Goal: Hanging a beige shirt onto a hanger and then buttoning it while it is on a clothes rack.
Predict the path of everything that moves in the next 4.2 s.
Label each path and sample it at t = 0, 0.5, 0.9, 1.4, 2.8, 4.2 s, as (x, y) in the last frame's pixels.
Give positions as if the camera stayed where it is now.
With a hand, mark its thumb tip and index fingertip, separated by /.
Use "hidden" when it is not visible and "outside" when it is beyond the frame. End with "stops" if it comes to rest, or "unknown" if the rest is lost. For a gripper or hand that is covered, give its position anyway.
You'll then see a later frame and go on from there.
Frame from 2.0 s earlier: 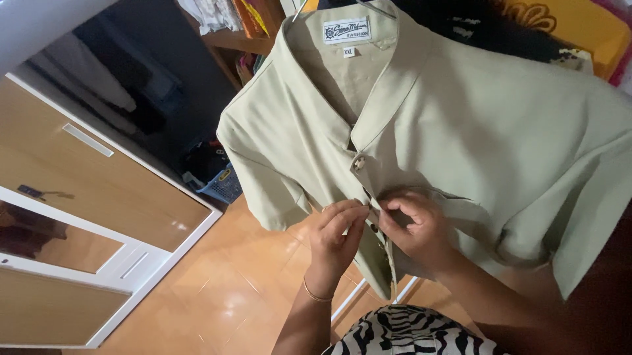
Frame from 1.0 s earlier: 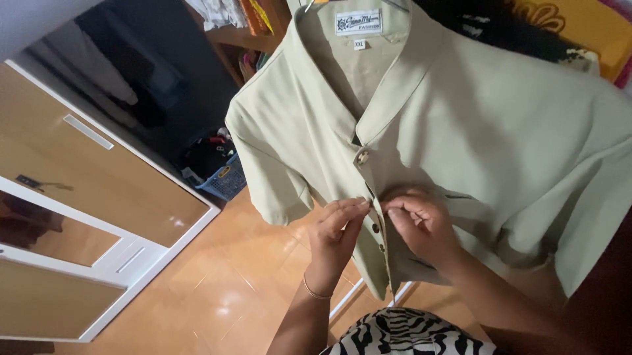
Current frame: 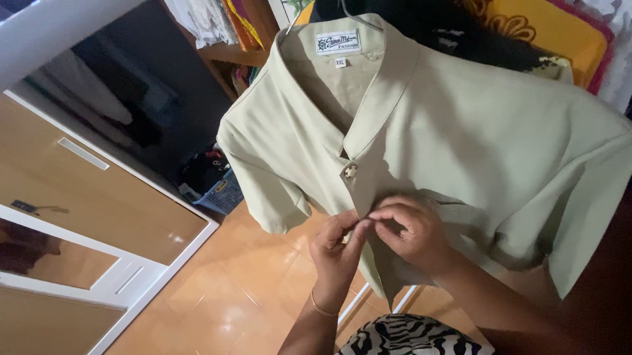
beige short-sleeved button shirt: (410, 158) (407, 157) (404, 160) (402, 162) (399, 169) (412, 175)
left hand: (368, 222)/(362, 217) (360, 216)/(356, 214) (351, 216)/(350, 213) (355, 219)/(353, 216) (342, 222)/(343, 227) (365, 219)/(357, 220)
right hand: (371, 218)/(374, 216) (371, 218)/(370, 218) (367, 219)/(362, 215) (367, 219)/(364, 217) (362, 229)/(361, 227) (383, 225)/(382, 219)

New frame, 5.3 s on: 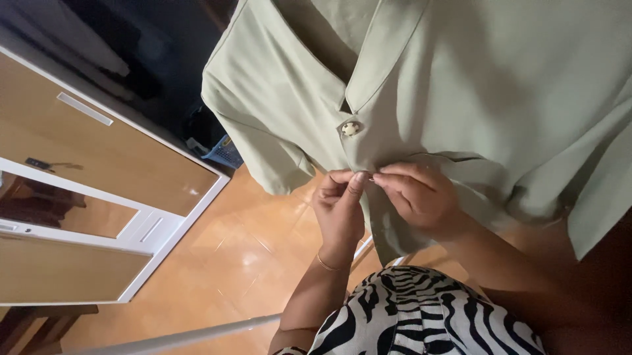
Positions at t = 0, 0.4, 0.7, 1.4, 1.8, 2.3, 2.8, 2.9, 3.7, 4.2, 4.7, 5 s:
beige short-sleeved button shirt: (410, 113) (411, 119) (410, 121) (416, 117) (418, 113) (421, 117) (424, 114) (425, 114) (435, 115) (425, 118) (422, 118) (418, 118)
left hand: (362, 174)/(357, 177) (369, 186)/(362, 179) (371, 185)/(363, 178) (383, 198)/(374, 186) (376, 192)/(375, 190) (378, 199)/(377, 197) (381, 203)/(387, 200) (381, 201)/(388, 198) (390, 202)/(386, 191) (372, 189)/(374, 189) (381, 190)/(380, 190) (380, 189)/(376, 191)
right hand: (383, 181)/(374, 176) (381, 175)/(382, 172) (381, 172)/(382, 170) (382, 179)/(378, 178) (385, 191)/(389, 193) (390, 195)/(398, 197) (390, 196)/(391, 198) (393, 199)/(396, 200) (393, 195)/(402, 194) (389, 196)/(391, 198) (388, 195)/(388, 196) (388, 201)/(385, 202)

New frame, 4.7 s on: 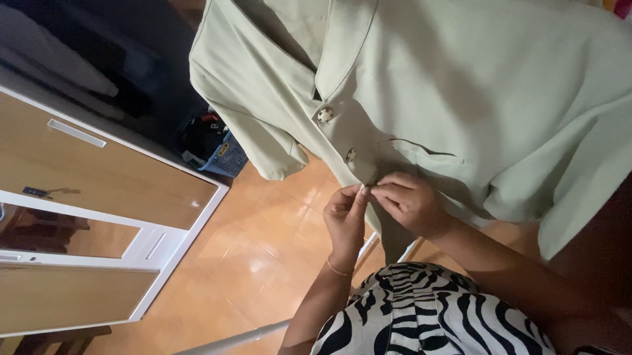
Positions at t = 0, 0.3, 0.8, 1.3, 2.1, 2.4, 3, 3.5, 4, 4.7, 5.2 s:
beige short-sleeved button shirt: (397, 111) (394, 111) (395, 107) (395, 108) (378, 102) (380, 101) (391, 83) (374, 97) (372, 100) (379, 92) (376, 99)
left hand: (365, 186)/(365, 186) (364, 185)/(361, 188) (374, 189)/(365, 187) (373, 193)/(364, 196) (374, 189)/(364, 185) (378, 196)/(371, 188) (389, 199)/(383, 169) (397, 200)/(389, 188) (392, 199)/(392, 200) (383, 207)/(383, 205) (389, 212)/(390, 211)
right hand: (371, 191)/(371, 192) (372, 197)/(369, 198) (373, 190)/(376, 187) (377, 196)/(380, 193) (373, 201)/(375, 177) (389, 187)/(380, 177) (383, 193)/(392, 162) (396, 192)/(389, 178) (398, 196)/(398, 192) (400, 199)/(403, 198) (401, 207)/(401, 205)

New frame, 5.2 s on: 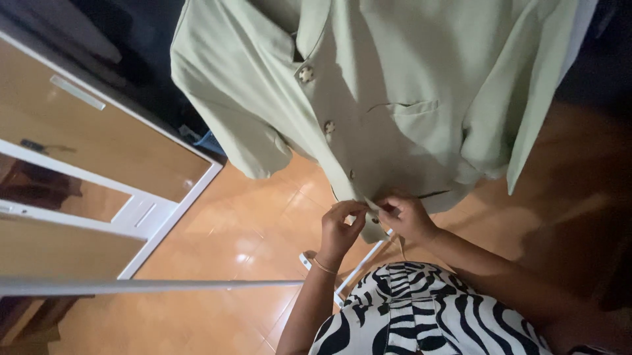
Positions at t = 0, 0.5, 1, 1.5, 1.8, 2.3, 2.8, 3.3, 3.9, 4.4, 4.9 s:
left hand: (365, 210)/(366, 208) (367, 211)/(368, 210) (363, 203)/(362, 200) (369, 199)/(369, 197) (367, 200)/(367, 196) (366, 199)/(367, 201) (367, 197)/(365, 202) (365, 197)/(362, 205) (369, 200)/(364, 204) (358, 192)/(356, 200) (364, 196)/(359, 200)

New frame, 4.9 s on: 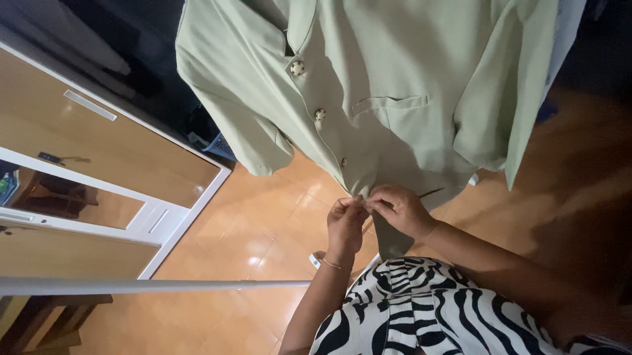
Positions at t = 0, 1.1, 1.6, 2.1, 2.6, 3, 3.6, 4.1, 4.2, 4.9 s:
beige short-sleeved button shirt: (359, 103) (356, 96) (369, 97) (364, 102) (361, 104) (364, 112) (382, 98) (388, 96) (386, 90) (371, 108)
left hand: (362, 198)/(357, 203) (334, 179)/(324, 173) (328, 178)/(315, 169) (329, 171)/(314, 159) (350, 166)/(333, 163) (369, 201)/(357, 185) (350, 212)/(346, 205) (349, 220)/(339, 216) (351, 217)/(340, 214) (334, 204)/(329, 200)

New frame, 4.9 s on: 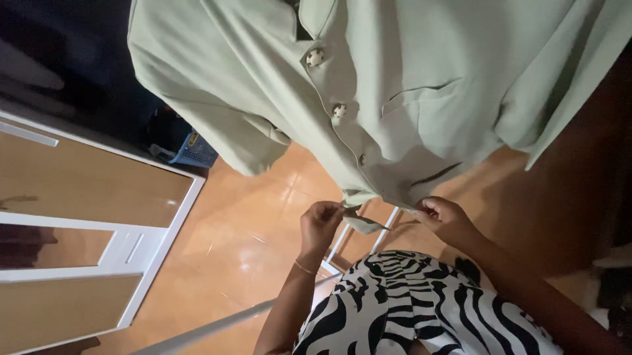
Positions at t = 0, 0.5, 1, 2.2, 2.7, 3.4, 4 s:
beige short-sleeved button shirt: (373, 101) (374, 88) (372, 86) (380, 87) (378, 86) (372, 75) (365, 49)
left hand: (347, 211)/(341, 208) (375, 209)/(367, 203) (386, 209)/(380, 202) (379, 195)/(379, 192) (381, 192)/(381, 192) (384, 201)/(375, 189) (391, 199)/(382, 200)
right hand: (414, 211)/(415, 213) (404, 204)/(403, 209) (396, 200)/(398, 199) (392, 200)/(394, 200) (396, 198)/(393, 198) (395, 209)/(393, 202) (397, 194)/(394, 194)

